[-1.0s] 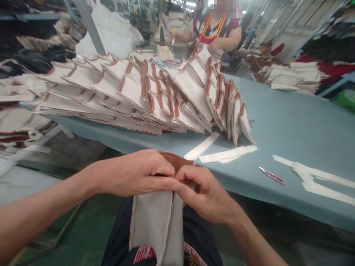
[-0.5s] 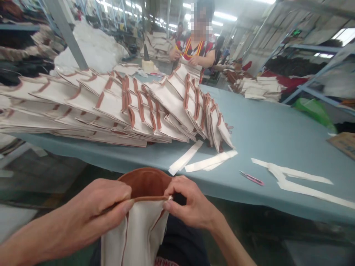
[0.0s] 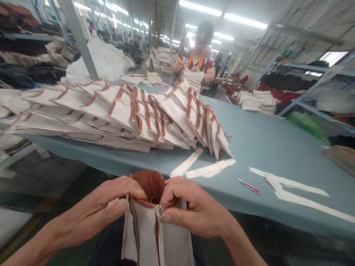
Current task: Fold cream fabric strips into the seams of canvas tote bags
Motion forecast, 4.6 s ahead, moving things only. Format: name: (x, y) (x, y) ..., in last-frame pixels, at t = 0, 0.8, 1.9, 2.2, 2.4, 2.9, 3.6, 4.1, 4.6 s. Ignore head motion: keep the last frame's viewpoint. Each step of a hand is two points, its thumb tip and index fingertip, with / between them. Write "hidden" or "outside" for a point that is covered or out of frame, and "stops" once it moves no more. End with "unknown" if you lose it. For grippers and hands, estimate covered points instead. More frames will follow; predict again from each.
canvas tote bag with brown lining: (154, 225) (162, 233) (155, 229) (149, 232) (148, 231) (156, 227) (155, 215) (138, 194) (127, 188)
right hand: (152, 225)/(168, 219) (159, 220)/(170, 209) (161, 208)/(163, 213) (159, 205)/(162, 212) (158, 205)/(160, 212) (156, 199)/(162, 206) (149, 199)/(156, 205) (140, 205)/(145, 196) (177, 178)/(176, 173)

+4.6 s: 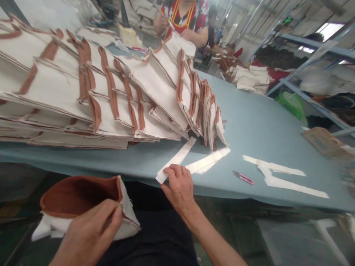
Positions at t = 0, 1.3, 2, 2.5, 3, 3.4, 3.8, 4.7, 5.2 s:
canvas tote bag with brown lining: (89, 211) (134, 191) (123, 197) (130, 197) (132, 197) (132, 196) (138, 214) (123, 248) outside
cream fabric strip: (177, 159) (183, 155) (211, 138) (195, 142) (238, 118) (260, 120) (197, 178) (132, 243) (140, 242)
left hand: (118, 212)/(116, 222) (164, 183)/(163, 186) (160, 183)/(163, 187) (161, 184)/(162, 188) (162, 184)/(162, 187) (157, 191)/(157, 191) (120, 216)/(129, 213) unknown
right hand: (165, 178)/(163, 172) (185, 155)/(182, 165) (231, 122)/(223, 129) (239, 113)/(236, 116) (254, 105)/(250, 109) (276, 105)/(274, 111) (206, 177)/(195, 187) outside/(129, 260) (181, 221)/(147, 219)

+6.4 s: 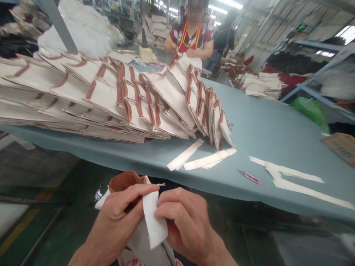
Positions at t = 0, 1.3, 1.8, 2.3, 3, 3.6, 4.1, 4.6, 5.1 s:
canvas tote bag with brown lining: (136, 222) (160, 213) (147, 218) (147, 212) (148, 221) (129, 236) (142, 224) (155, 228) (150, 224)
cream fabric strip: (154, 219) (230, 164) (191, 213) (165, 205) (184, 201) (151, 232) (160, 217) (175, 223) (170, 220)
left hand: (153, 195)/(159, 195) (206, 235)/(202, 242) (178, 241)/(188, 205) (171, 211)/(177, 220) (128, 198)/(136, 224) (141, 230)/(128, 249) (146, 220)/(144, 232) (168, 218)/(158, 244) (165, 220)/(155, 240)
right hand: (158, 211)/(154, 223) (226, 158)/(225, 156) (213, 212)/(214, 206) unknown

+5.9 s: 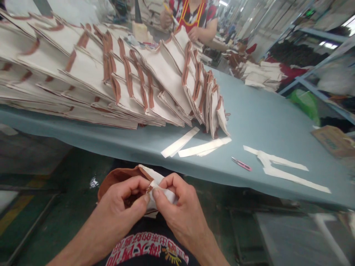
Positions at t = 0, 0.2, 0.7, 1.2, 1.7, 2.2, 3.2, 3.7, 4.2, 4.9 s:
canvas tote bag with brown lining: (139, 192) (139, 188) (134, 197) (134, 206) (136, 204) (139, 197) (124, 232) (135, 214) (140, 216) (141, 224)
cream fabric strip: (164, 194) (161, 193) (153, 192) (150, 198) (151, 199) (156, 199) (118, 249) (129, 227) (136, 223) (136, 243)
left hand: (151, 195)/(154, 199) (148, 194)/(153, 199) (150, 190)/(150, 199) (139, 197)/(144, 203) (148, 186)/(141, 202) (153, 189)/(143, 203) unknown
right hand: (153, 191)/(159, 196) (151, 189)/(158, 194) (155, 174)/(158, 193) (145, 205)/(149, 205) (144, 202)/(151, 208) (151, 198)/(156, 214) (92, 229)/(112, 192) (130, 181)/(159, 201) (132, 198)/(159, 203) (123, 234)/(160, 221)

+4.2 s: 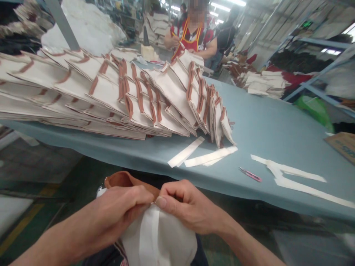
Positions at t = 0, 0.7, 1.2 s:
canvas tote bag with brown lining: (153, 225) (155, 233) (141, 220)
cream fabric strip: (149, 233) (151, 252) (141, 255)
left hand: (139, 202)/(141, 216) (144, 212)/(145, 232) (149, 218)/(128, 225)
right hand: (147, 207)/(170, 213) (142, 240)/(172, 231) (160, 232)/(173, 247)

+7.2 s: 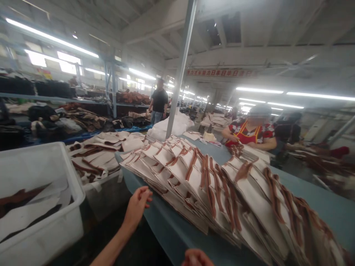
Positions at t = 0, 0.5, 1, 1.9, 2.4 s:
bunch of folded canvas tote bags: (219, 199) (219, 199) (219, 199) (220, 183) (212, 176)
left hand: (150, 188)/(150, 189) (168, 180)/(167, 185) (197, 185)/(191, 192) (205, 189)/(197, 200) unknown

